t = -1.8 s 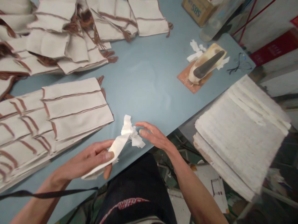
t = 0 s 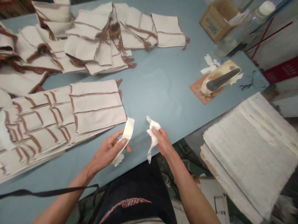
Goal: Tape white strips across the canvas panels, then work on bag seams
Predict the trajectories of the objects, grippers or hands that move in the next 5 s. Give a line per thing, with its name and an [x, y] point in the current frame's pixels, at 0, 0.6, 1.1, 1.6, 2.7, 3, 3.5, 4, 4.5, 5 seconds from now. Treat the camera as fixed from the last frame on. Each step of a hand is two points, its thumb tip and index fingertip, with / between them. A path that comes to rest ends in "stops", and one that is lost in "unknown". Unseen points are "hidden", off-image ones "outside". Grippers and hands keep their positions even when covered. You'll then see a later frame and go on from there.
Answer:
long cream fabric strip: [124, 141] [114, 136] [118, 129] [116, 129] [148, 125] [147, 123] [146, 118] [146, 118] [149, 124] [149, 124]
bunch of white fabric strips: [153, 134] [146, 138] [142, 139] [131, 135] [172, 140] [157, 137] [150, 136] [149, 136] [152, 137] [163, 143]
left hand: [130, 139]/[130, 131] [112, 127]/[122, 131] [109, 124]/[124, 125] [108, 127]/[121, 128] [152, 114]/[146, 123] [152, 112]/[145, 121] [149, 111]/[145, 113] [150, 103]/[148, 105] [147, 107]/[146, 107] [152, 138]/[151, 138]
right hand: [150, 128]/[147, 128] [143, 134]/[141, 132] [138, 136]/[132, 133] [129, 131]/[123, 130] [175, 136]/[168, 134] [161, 128]/[152, 130] [155, 126]/[150, 127] [155, 126]/[150, 127] [158, 128]/[152, 131] [164, 140]/[160, 139]

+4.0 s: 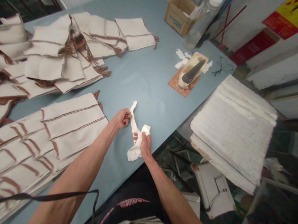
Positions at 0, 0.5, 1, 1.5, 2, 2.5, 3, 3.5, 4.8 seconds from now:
long cream fabric strip: [134, 123] [138, 131] stops
bunch of white fabric strips: [139, 142] [141, 142] [151, 146] [144, 164] [82, 222] outside hidden hidden outside
left hand: [133, 109]/[132, 111] [129, 114]/[129, 114] [139, 144]/[140, 144] [123, 167]/[139, 159] outside unknown
right hand: [142, 131]/[138, 132] [145, 132]/[141, 136] [151, 143]/[148, 143] [136, 181]/[135, 162] outside unknown

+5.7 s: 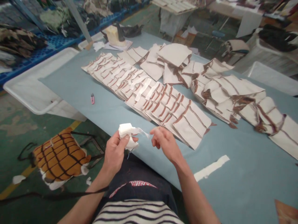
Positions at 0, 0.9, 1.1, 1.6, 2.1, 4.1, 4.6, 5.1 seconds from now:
bunch of white fabric strips: [129, 134] [130, 140] [131, 137] [121, 131] [49, 119] [102, 99] [106, 116] [104, 109]
left hand: [130, 134]/[132, 131] [132, 140]/[135, 138] [134, 136]/[136, 135] [122, 124]/[123, 123] [59, 120]/[56, 120] [102, 97]/[110, 99] [96, 101]/[102, 107] [110, 103]/[107, 120]
right hand: [153, 126]/[153, 134] [138, 141]/[135, 146] [137, 147]/[134, 148] [138, 167]/[144, 167] [148, 157]/[148, 161] [81, 112]/[88, 127] [113, 111]/[114, 110] [99, 85]/[109, 93]

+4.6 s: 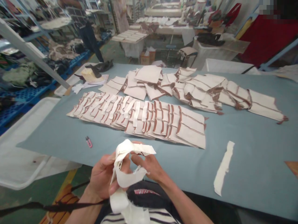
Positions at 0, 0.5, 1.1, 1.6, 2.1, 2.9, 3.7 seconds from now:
bunch of white fabric strips: [126, 165] [130, 164] [140, 141] [136, 133] [131, 143] [125, 144] [111, 152]
left hand: [115, 157]/[123, 160] [128, 152]/[133, 171] [123, 143]/[125, 129] [127, 169]/[126, 175] [114, 157]/[132, 139] [126, 145]/[136, 156] [108, 142]/[123, 147]
right hand: [129, 155]/[127, 151] [127, 151]/[127, 146] [132, 133]/[134, 131] [129, 123]/[140, 127] [116, 140]/[132, 140] [122, 132]/[130, 138] [117, 162]/[120, 146]

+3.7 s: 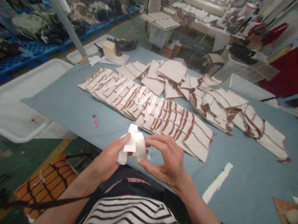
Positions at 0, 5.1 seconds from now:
right hand: [140, 157]/[147, 141] [173, 110]/[169, 112]

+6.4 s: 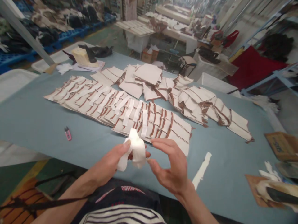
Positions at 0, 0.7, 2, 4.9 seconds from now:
bunch of white fabric strips: [134, 149] [125, 154] [127, 147] hidden
left hand: [132, 141]/[142, 153] [120, 136]/[146, 143] [123, 129]/[143, 132] unknown
right hand: [152, 154]/[152, 145] [124, 169]/[119, 169] [130, 156]/[123, 154] [155, 124]/[153, 125]

